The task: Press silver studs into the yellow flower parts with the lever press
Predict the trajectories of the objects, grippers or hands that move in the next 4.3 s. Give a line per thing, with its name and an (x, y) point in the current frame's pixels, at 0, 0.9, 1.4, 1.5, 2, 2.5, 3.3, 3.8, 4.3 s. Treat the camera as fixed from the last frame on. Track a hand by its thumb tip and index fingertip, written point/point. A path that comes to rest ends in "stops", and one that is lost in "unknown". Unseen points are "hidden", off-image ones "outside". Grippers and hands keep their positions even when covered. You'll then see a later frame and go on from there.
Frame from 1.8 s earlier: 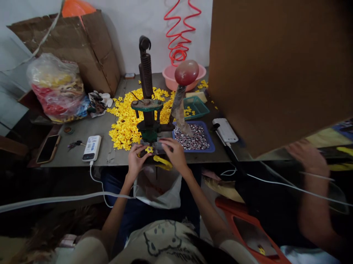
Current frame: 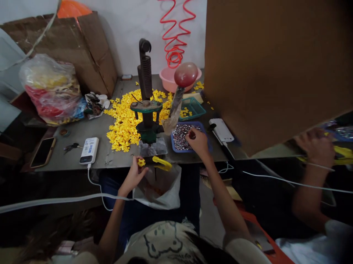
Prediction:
press lever with red knob: (180, 90) (180, 90) (180, 90) (181, 91) (185, 141) (180, 91) stops
yellow flower part: (141, 162) (151, 155) (147, 149) (149, 147) (149, 149) hidden hidden hidden hidden
left hand: (147, 166)/(145, 161) (155, 159)/(152, 152) (149, 151)/(146, 146) (150, 149)/(147, 145) (149, 152)/(147, 147) (129, 155)/(129, 148) (122, 157)/(124, 153) (127, 156)/(127, 150) (130, 153)/(131, 147)
right hand: (187, 136)/(187, 137) (151, 154)/(153, 156) (217, 80)/(194, 83) (230, 40)/(182, 58) (220, 135)/(185, 123) (184, 139)/(182, 137) (190, 138)/(189, 139) (187, 145)/(184, 141) (182, 141)/(182, 141)

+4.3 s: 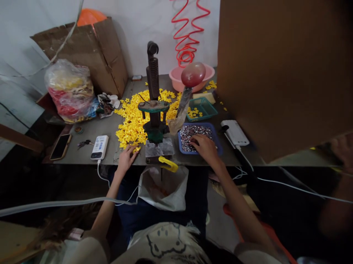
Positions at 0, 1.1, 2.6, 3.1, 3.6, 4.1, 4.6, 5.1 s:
pair of yellow flower parts: (136, 150) (133, 152) (136, 147) (137, 147) (146, 154) (152, 156) (153, 154) (153, 153)
left hand: (137, 152)/(138, 145) (135, 154)/(132, 146) (140, 148)/(138, 143) (140, 148)/(139, 142) (148, 156)/(146, 149) (156, 158)/(155, 150) (158, 158)/(157, 149) (154, 157)/(155, 149)
right hand: (190, 142)/(190, 143) (189, 139)/(189, 139) (188, 138)/(189, 140) (191, 136)/(191, 138) (169, 149)/(169, 150) (154, 153)/(156, 153) (157, 151)/(157, 152) (158, 151)/(156, 152)

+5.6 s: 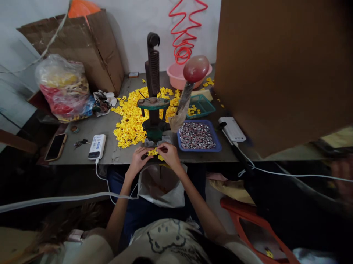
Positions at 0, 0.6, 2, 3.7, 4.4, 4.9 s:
left hand: (154, 157)/(154, 150) (152, 157)/(152, 152) (155, 152)/(151, 148) (154, 150)/(149, 146) (155, 151)/(152, 147) (153, 153)/(151, 148)
right hand: (157, 149)/(156, 150) (157, 149)/(158, 149) (156, 148)/(155, 148) (193, 122)/(190, 122) (165, 145)/(164, 146) (152, 147)/(150, 148)

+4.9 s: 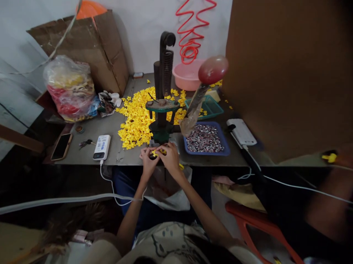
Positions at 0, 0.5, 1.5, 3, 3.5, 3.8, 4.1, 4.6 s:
pair of yellow flower parts: (157, 153) (159, 147) (161, 146) (163, 145) (165, 145) (165, 145) (145, 159) hidden
left hand: (158, 154)/(156, 150) (162, 149)/(157, 146) (162, 150)/(159, 146) (164, 148)/(159, 148) (169, 149)/(165, 145) (170, 148)/(167, 144) (153, 161)/(152, 157) (131, 147)/(132, 142)
right hand: (157, 149)/(155, 150) (190, 134)/(184, 135) (240, 47)/(196, 77) unknown

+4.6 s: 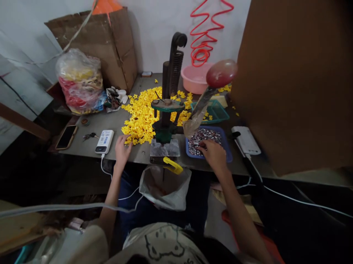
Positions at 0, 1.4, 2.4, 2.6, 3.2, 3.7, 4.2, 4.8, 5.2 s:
yellow flower part: (127, 141) (158, 148) (163, 192) hidden hidden hidden hidden hidden hidden
yellow flower part: hidden hidden hidden hidden hidden (135, 131) (153, 148) (160, 153) (156, 150)
left hand: (132, 143)/(134, 139) (160, 151)/(158, 146) (148, 158)/(150, 157) (133, 133)/(133, 128) (139, 133)/(139, 128) (139, 132)/(138, 128) (155, 151)/(155, 146) (162, 156)/(164, 149) (159, 152)/(157, 148)
right hand: (199, 147)/(198, 147) (235, 98)/(223, 98) (198, 146)/(198, 142) (199, 145)/(198, 142) (199, 145)/(198, 143) (199, 143)/(198, 143) (193, 142)/(193, 142) (162, 151)/(162, 151) (206, 128)/(201, 128)

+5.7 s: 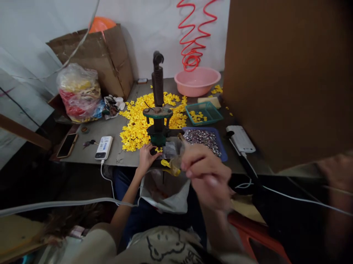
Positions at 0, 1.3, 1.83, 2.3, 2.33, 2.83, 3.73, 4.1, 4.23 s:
press lever with red knob: (192, 163) (189, 95) (189, 95) (189, 95) (189, 95) (187, 154) (190, 94) stops
yellow flower part: hidden (147, 150) (157, 157) (155, 152) (156, 151) (159, 148) hidden hidden hidden
left hand: (160, 151)/(156, 148) (145, 149)/(146, 145) (162, 159)/(159, 152) (158, 155)/(156, 148) (158, 154)/(156, 148) (158, 151)/(156, 147) (126, 149)/(125, 141) (119, 143)/(117, 139) (121, 142)/(119, 139)
right hand: (199, 152)/(182, 164) (177, 149)/(177, 151) (158, 153)/(158, 154) (206, 124)/(200, 121) (209, 116)/(202, 114) (214, 152)/(180, 149) (196, 146)/(195, 145) (199, 140)/(198, 139) (199, 140)/(197, 139)

